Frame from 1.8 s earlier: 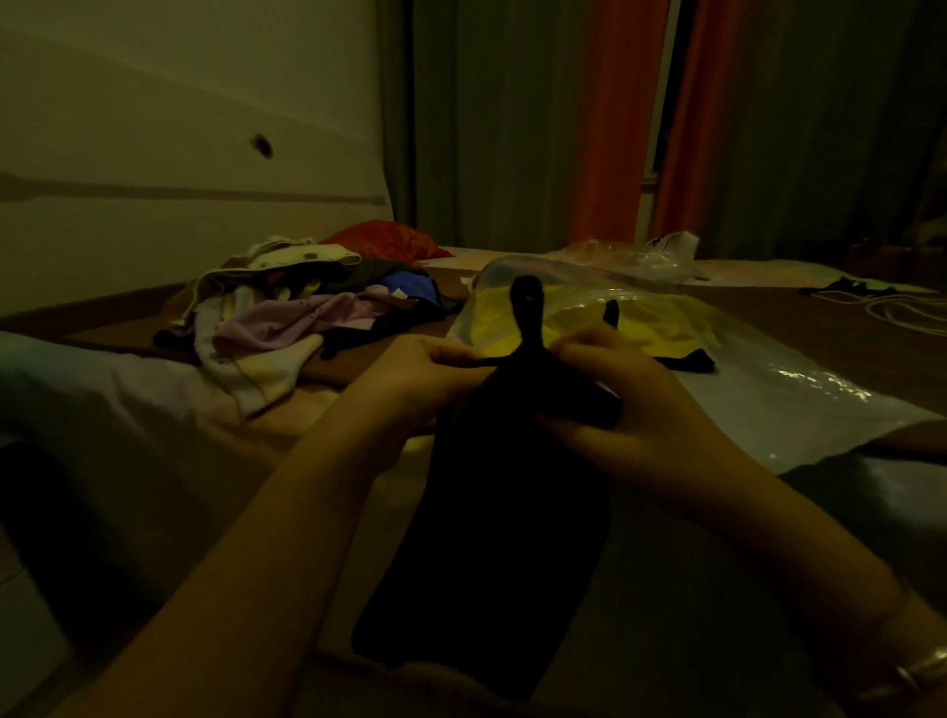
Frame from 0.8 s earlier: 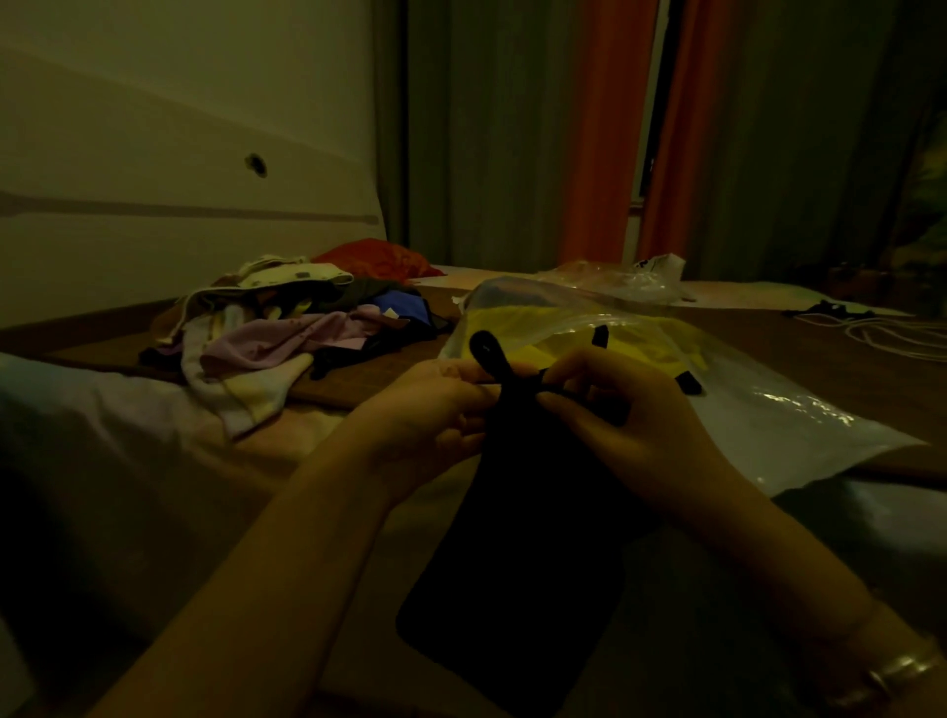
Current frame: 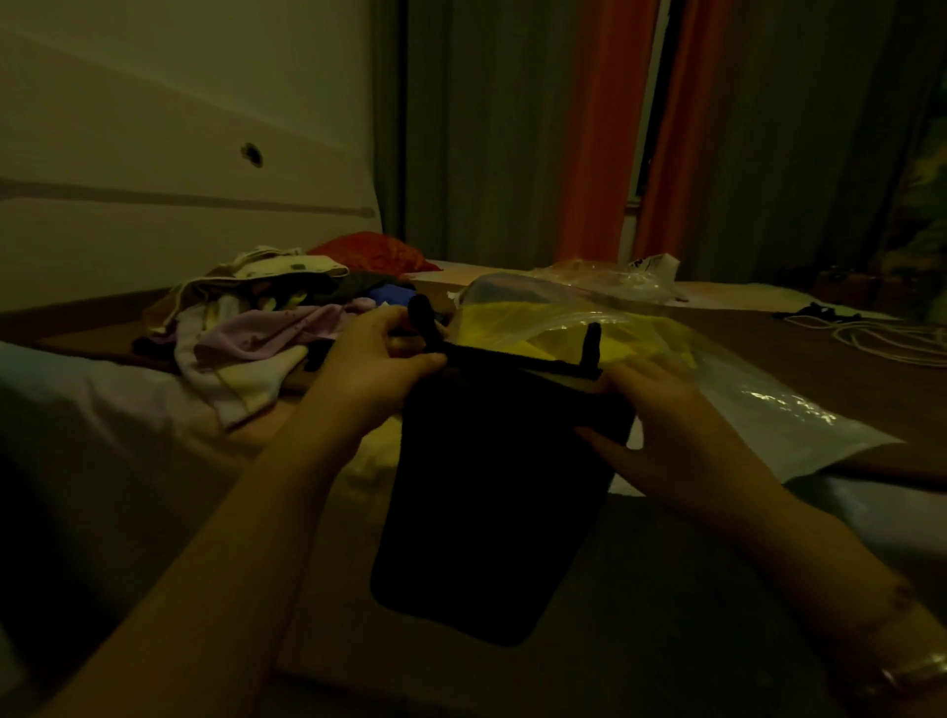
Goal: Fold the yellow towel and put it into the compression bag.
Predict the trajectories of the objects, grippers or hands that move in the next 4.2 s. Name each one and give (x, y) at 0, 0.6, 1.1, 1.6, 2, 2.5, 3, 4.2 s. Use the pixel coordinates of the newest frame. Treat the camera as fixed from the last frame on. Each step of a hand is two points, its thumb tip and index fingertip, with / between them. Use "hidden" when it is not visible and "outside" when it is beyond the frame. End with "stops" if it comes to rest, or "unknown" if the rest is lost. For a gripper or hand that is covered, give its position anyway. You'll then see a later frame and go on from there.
yellow and gray towel with black trim: (496, 489) (508, 470) (574, 482) (596, 447) (573, 446) (545, 551) (538, 531) (538, 512)
left hand: (440, 357)/(447, 325) (432, 303)/(444, 270) (452, 286)/(442, 321) (484, 359)/(496, 282) (526, 445)/(533, 364) (508, 564)/(518, 480) (485, 517)/(486, 482) (558, 430)/(563, 402)
right hand: (578, 432)/(590, 410) (614, 377)/(618, 334) (624, 355)/(597, 344) (680, 331)/(651, 324) (667, 361)/(692, 345) (642, 596)/(593, 497) (660, 498)/(645, 482) (656, 452)/(660, 438)

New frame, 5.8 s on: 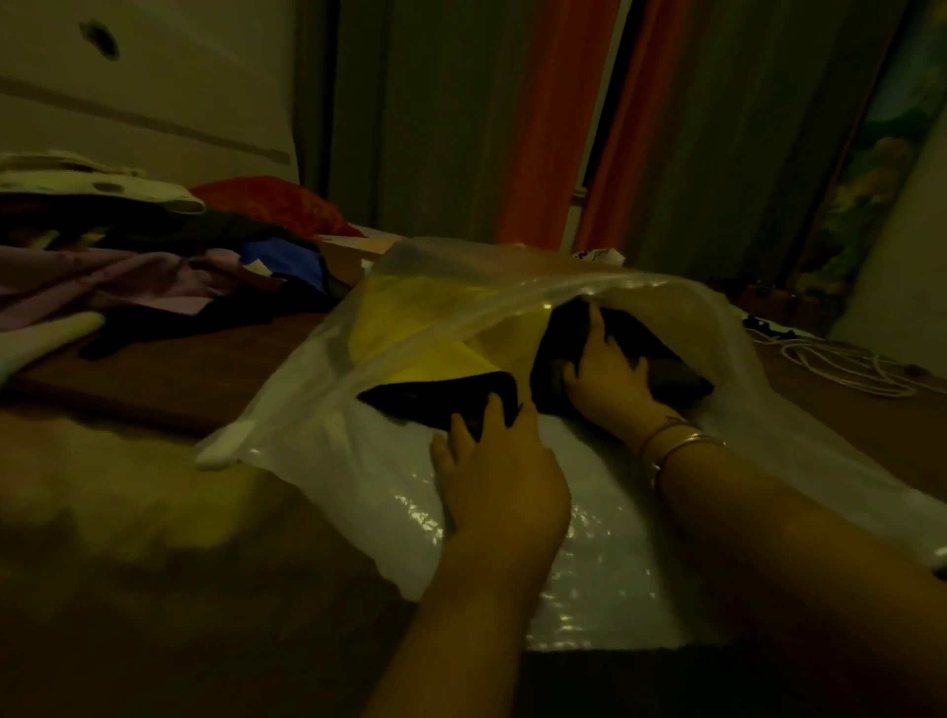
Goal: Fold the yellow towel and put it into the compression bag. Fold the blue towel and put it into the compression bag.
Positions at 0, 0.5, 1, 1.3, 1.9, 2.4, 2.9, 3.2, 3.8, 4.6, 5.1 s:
yellow and gray towel with black trim: (621, 355) (623, 368) (641, 389) stops
yellow and gray towel with black trim: (185, 232) (185, 232) (185, 232) (185, 232) (148, 236) (204, 203) (231, 330) (311, 447) outside (329, 714) (408, 662)
left hand: (539, 438)/(525, 380) (552, 494)/(539, 427) (154, 295)/(228, 302) outside outside outside outside outside outside/(462, 597) (432, 586)/(450, 520) (432, 374)/(405, 396)
right hand: (574, 358)/(603, 307) (552, 416)/(569, 357) (418, 359)/(392, 346) outside (56, 257)/(102, 258) (177, 111)/(202, 136) outside (230, 36)/outside (465, 608)/(441, 486) (515, 527)/(516, 499) (440, 629)/(429, 549)

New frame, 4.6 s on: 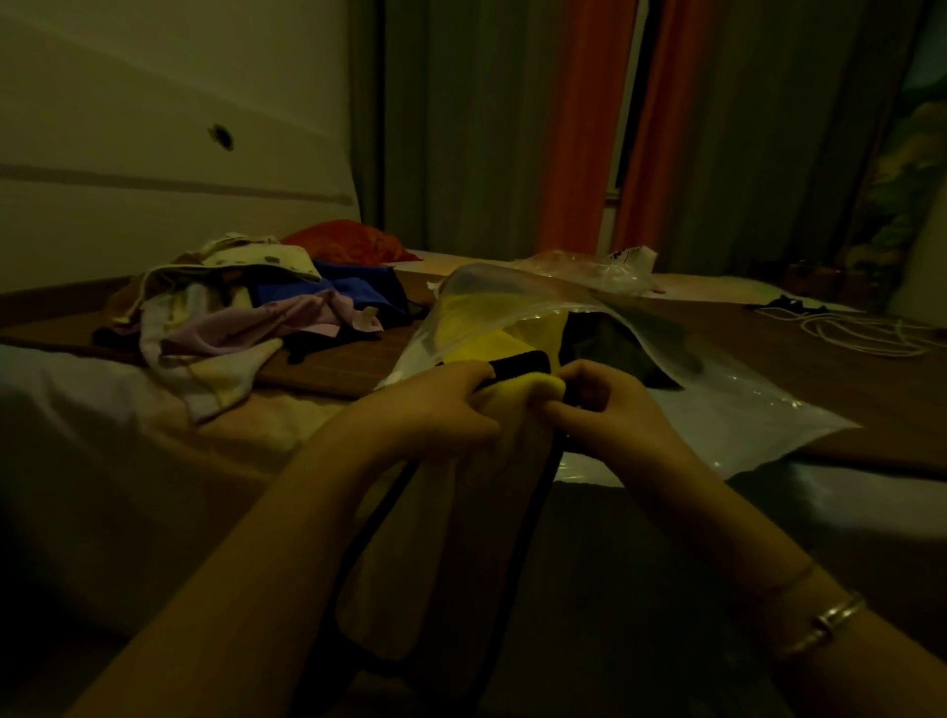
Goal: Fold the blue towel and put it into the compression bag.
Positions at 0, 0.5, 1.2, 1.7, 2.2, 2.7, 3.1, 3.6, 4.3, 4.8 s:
yellow and gray towel with black trim: (451, 533) (489, 516) (509, 536) (480, 498) (544, 508) (513, 511) (501, 544) (458, 494) (458, 450) (567, 423)
left hand: (501, 422)/(507, 402) (496, 335)/(486, 345) (544, 420)/(523, 394) (450, 335)/(444, 342) (559, 391)/(540, 363) (516, 387)/(518, 373) (515, 381)/(519, 370) (437, 356)/(456, 330) (436, 302)/(430, 274) (464, 344)/(448, 351)
right hand: (535, 401)/(534, 389) (507, 466)/(498, 438) (527, 400)/(513, 398) (583, 454)/(581, 433) (592, 387)/(576, 390) (552, 419)/(538, 404) (520, 407)/(515, 405) (555, 428)/(576, 432) (587, 410)/(561, 413) (621, 377)/(596, 386)

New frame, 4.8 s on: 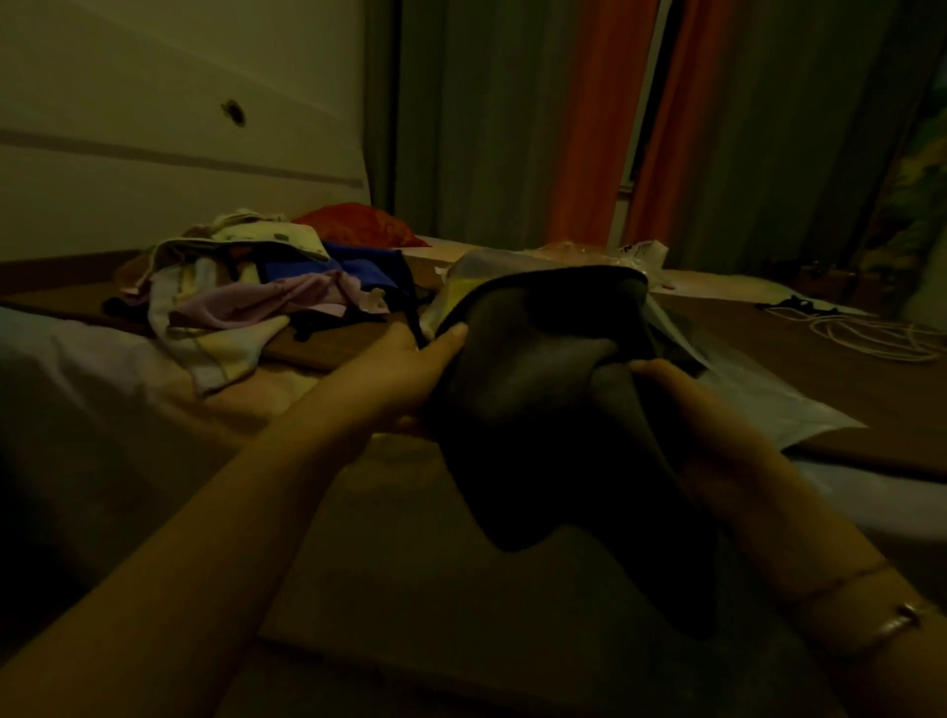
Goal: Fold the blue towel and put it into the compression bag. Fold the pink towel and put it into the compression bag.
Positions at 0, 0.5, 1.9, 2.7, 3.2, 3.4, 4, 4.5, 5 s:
yellow and gray towel with black trim: (570, 407) (594, 423) (557, 470) (594, 371) (627, 346) (632, 345) (622, 329) (593, 344) (593, 344)
left hand: (470, 323)/(453, 331) (584, 454)/(494, 307) (501, 432)/(502, 408) (573, 345)/(528, 323) (563, 372)/(568, 360) (569, 380)/(561, 345) (544, 385)/(533, 356) (500, 377)/(520, 368) (209, 351)/(225, 347)
right hand: (626, 363)/(600, 371) (637, 375)/(596, 363) (648, 426)/(641, 422) (625, 307)/(613, 312) (668, 312)/(688, 302) (639, 337)/(667, 306) (559, 350)/(586, 320) (548, 367)/(532, 322) (259, 279)/(262, 288)

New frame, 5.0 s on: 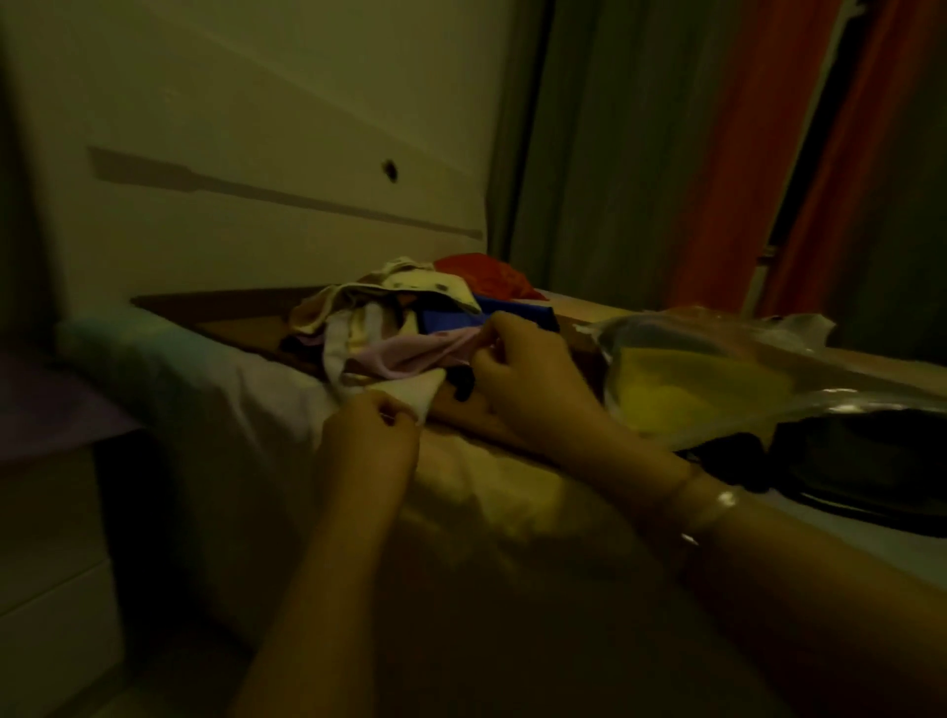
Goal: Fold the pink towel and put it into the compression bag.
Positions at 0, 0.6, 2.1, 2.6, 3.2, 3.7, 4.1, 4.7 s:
blue towel with black trim: (481, 314) (481, 314) (481, 314) (481, 314) (512, 319) (589, 264) (842, 260) outside
left hand: (403, 415)/(418, 411) (361, 383)/(374, 367) (435, 392)/(446, 373) (458, 391)/(468, 371) (469, 395)/(467, 372) (578, 388)/(527, 333) (745, 313)/(740, 298) (843, 573)/(843, 544)
right hand: (477, 344)/(475, 354) (433, 317)/(435, 315) (509, 361)/(510, 347) (509, 367)/(513, 376) (535, 338)/(531, 340) (669, 180)/(659, 177) outside outside

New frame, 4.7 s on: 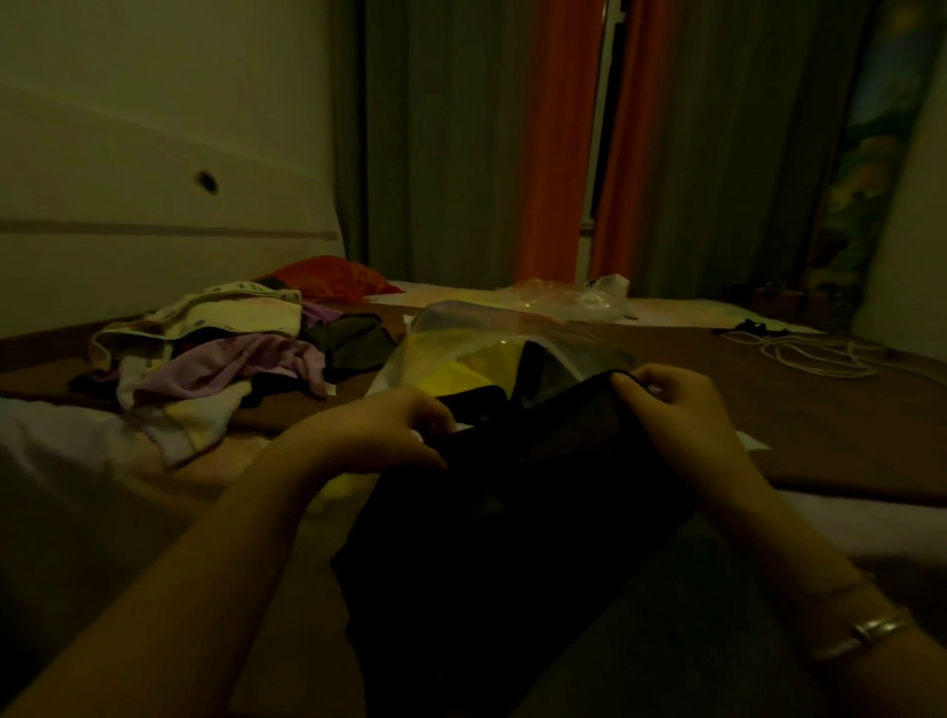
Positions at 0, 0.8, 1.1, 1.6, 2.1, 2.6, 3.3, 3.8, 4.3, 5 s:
blue towel with black trim: (496, 540) (508, 523) (497, 535) (483, 543) (488, 544) (441, 522) (443, 502) (452, 480) (564, 467) (523, 506)
left hand: (452, 467)/(465, 450) (492, 425)/(518, 399) (453, 437)/(501, 397) (446, 393)/(442, 388) (480, 382)/(493, 386) (451, 367)/(449, 370) (417, 345)/(420, 353) (386, 315)/(401, 315) (452, 376)/(437, 325) (475, 476)/(485, 381)
right hand: (608, 371)/(598, 392) (516, 417)/(516, 394) (500, 416)/(511, 404) (522, 402)/(529, 399) (493, 392)/(492, 392) (481, 403)/(484, 414) (533, 417)/(554, 406) (508, 460)/(497, 413) (609, 354)/(594, 355) (545, 469)/(537, 420)

